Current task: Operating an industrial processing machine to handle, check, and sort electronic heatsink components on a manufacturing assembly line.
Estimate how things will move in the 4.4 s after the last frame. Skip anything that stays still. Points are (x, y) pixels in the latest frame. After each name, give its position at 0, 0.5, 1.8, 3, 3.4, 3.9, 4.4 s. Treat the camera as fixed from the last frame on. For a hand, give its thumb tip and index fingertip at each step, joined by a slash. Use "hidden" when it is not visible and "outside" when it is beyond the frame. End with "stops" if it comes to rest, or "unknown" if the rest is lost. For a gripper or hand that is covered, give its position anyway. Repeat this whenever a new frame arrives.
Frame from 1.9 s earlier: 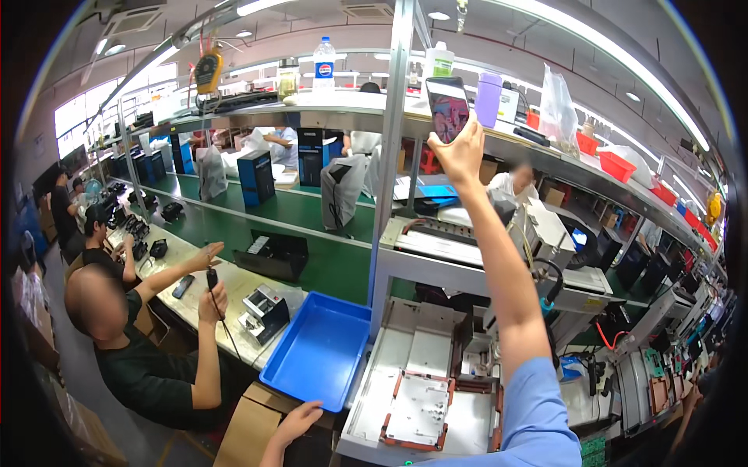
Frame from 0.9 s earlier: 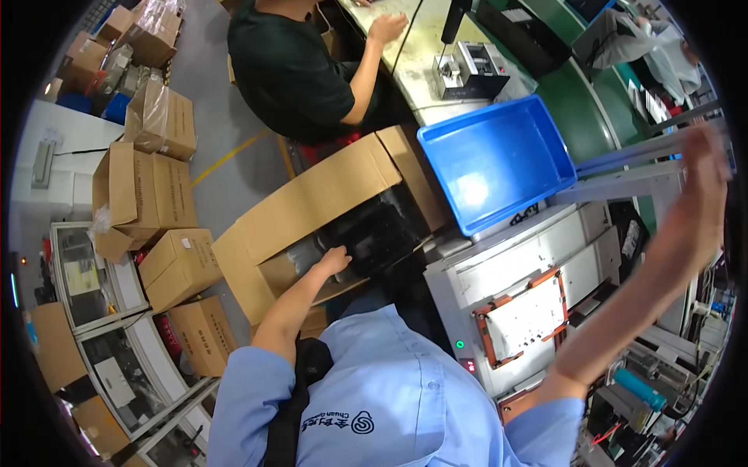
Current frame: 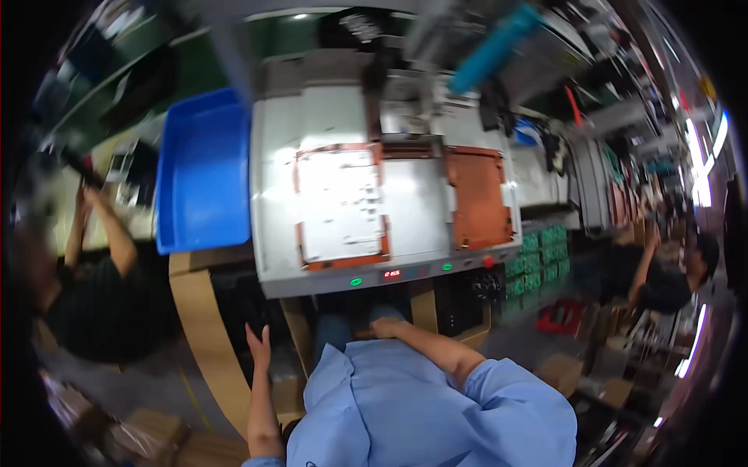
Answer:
black ribbed housing: (248, 313) (207, 312) (339, 272) (219, 278) (220, 308) (293, 298) (316, 319)
white plastic housing: (339, 204) (339, 204) (339, 204) (339, 204) (331, 199) (537, 195) (519, 193)
left hand: (266, 328)/(246, 322) (195, 331)/(187, 331) (324, 303)/(322, 269) (207, 305)/(212, 280) (208, 325)/(217, 303) (288, 321)/(282, 296) (330, 342)/(302, 322)
right hand: (370, 335)/(371, 332) (376, 329)/(373, 325) (385, 288)/(379, 273) (360, 186)/(369, 181) (337, 218)/(351, 201) (547, 223)/(542, 215) (521, 201)/(517, 204)

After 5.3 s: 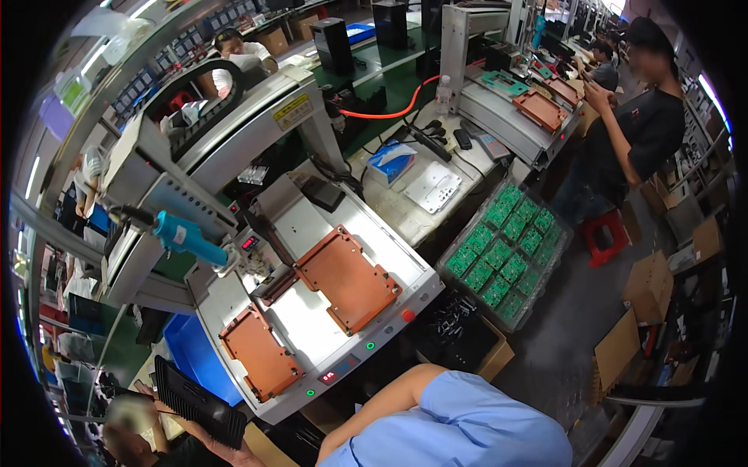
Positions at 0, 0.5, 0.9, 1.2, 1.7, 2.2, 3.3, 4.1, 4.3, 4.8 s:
black ribbed housing: (199, 403) (214, 432) (230, 425) (230, 424) (230, 430) (228, 447) outside outside outside (347, 443)
black pouch with strap: hidden hidden outside outside outside outside outside (352, 466) outside hidden
left hand: (189, 422)/(186, 398) (208, 448)/(209, 427) (223, 443)/(228, 423) (223, 443)/(227, 423) (227, 447)/(229, 429) (227, 461)/(223, 447) outside outside outside (347, 454)/(343, 444)
right hand: outside outside outside outside outside outside outside outside outside (438, 422)/(440, 415)

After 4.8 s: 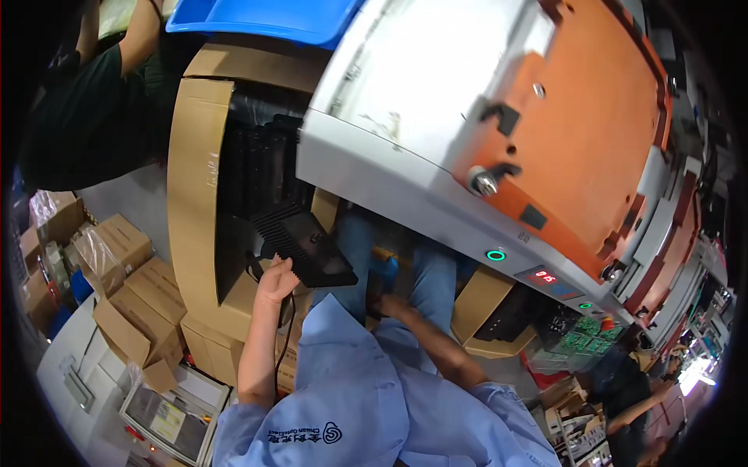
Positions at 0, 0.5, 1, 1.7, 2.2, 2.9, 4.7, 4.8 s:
black ribbed housing: (304, 245) (317, 255) (346, 253) (357, 243) (351, 266) (333, 265) hidden hidden
left hand: (290, 261)/(296, 237) (306, 265)/(317, 237) (328, 265)/(336, 234) (338, 245)/(344, 229) (332, 269)/(345, 245) (317, 259)/(321, 244) (317, 252)/(313, 243) (312, 259)/(321, 246)
right hand: (377, 305)/(383, 298) (361, 309)/(356, 295) (355, 298)/(351, 283) (373, 297)/(370, 294) (361, 278)/(359, 277) (369, 282)/(367, 281) (357, 279)/(356, 274) (334, 256)/(334, 250)

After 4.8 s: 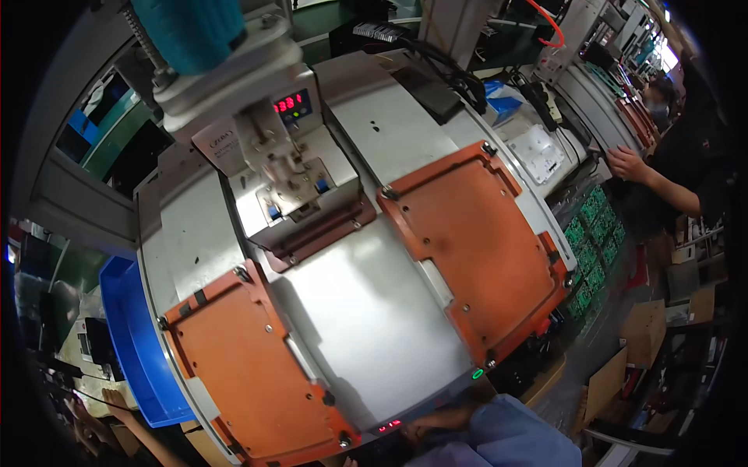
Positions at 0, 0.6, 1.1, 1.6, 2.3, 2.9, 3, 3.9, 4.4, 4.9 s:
black ribbed housing: hidden (367, 427) (358, 434) (408, 421) (403, 417) (415, 424) (414, 425) (406, 424) (404, 424) (395, 425)
small plastic insert: hidden hidden hidden hidden hidden hidden hidden (433, 409) (426, 412) (413, 408)
left hand: outside/(353, 462) (355, 442)/(349, 427) (346, 447)/(335, 428) (396, 434)/(379, 413) (395, 429)/(396, 416) (408, 434)/(403, 420) (408, 435)/(402, 420) (419, 437)/(403, 423) (408, 444)/(394, 424) (390, 436)/(382, 421)
right hand: (394, 444)/(391, 440) (401, 414)/(397, 410) (398, 417)/(394, 412) (429, 421)/(418, 410) (454, 418)/(451, 402) (536, 289)/(540, 278) (539, 290)/(545, 280) (440, 410)/(439, 406) (429, 415)/(424, 403) (509, 373)/(525, 353)

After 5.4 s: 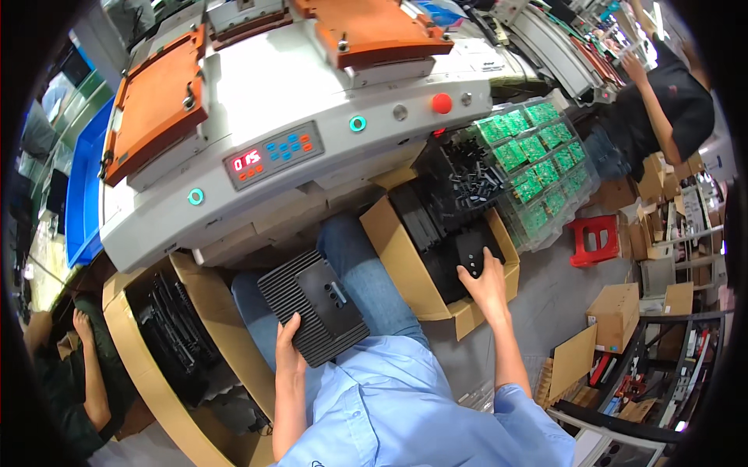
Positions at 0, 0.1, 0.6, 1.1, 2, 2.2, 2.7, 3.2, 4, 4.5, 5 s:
black ribbed housing: (312, 307) (313, 304) (315, 324) (321, 329) (278, 337) (262, 264) outside outside outside stops
black cover plate with holes: (471, 256) (471, 265) (339, 339) (345, 352) (302, 349) hidden hidden hidden hidden hidden hidden
left hand: (295, 316)/(297, 302) (291, 309)/(297, 299) (304, 303)/(321, 295) (310, 306)/(326, 300) (239, 274)/(282, 281) (245, 294)/(309, 312) (234, 309)/(236, 299) (249, 330)/(247, 320) (251, 335)/(251, 326) (249, 336)/(249, 327) (247, 340)/(245, 327)
right hand: (462, 270)/(489, 247) (465, 282)/(488, 246) (375, 332)/(327, 321) (376, 347)/(327, 342) (330, 326)/(296, 325) (343, 245)/(351, 215) outside (401, 2)/(417, 10) outside outside (445, 42)/(451, 46)

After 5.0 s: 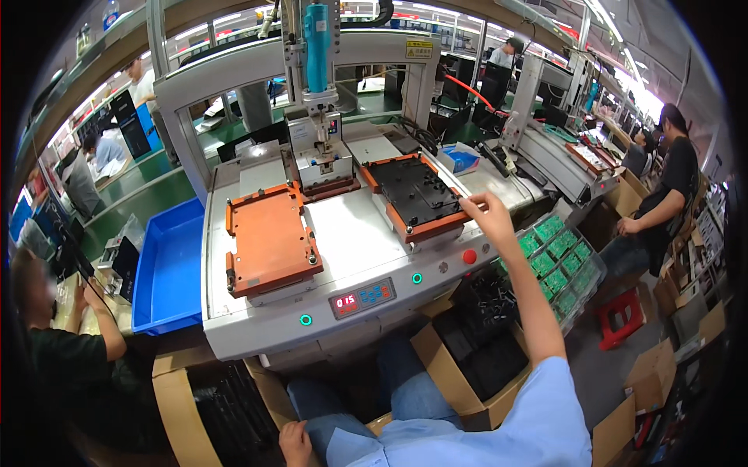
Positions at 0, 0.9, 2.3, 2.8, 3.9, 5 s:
right hand: (465, 201)/(469, 201) (374, 304)/(381, 268) (402, 302)/(419, 278) (403, 311)/(416, 285) stops

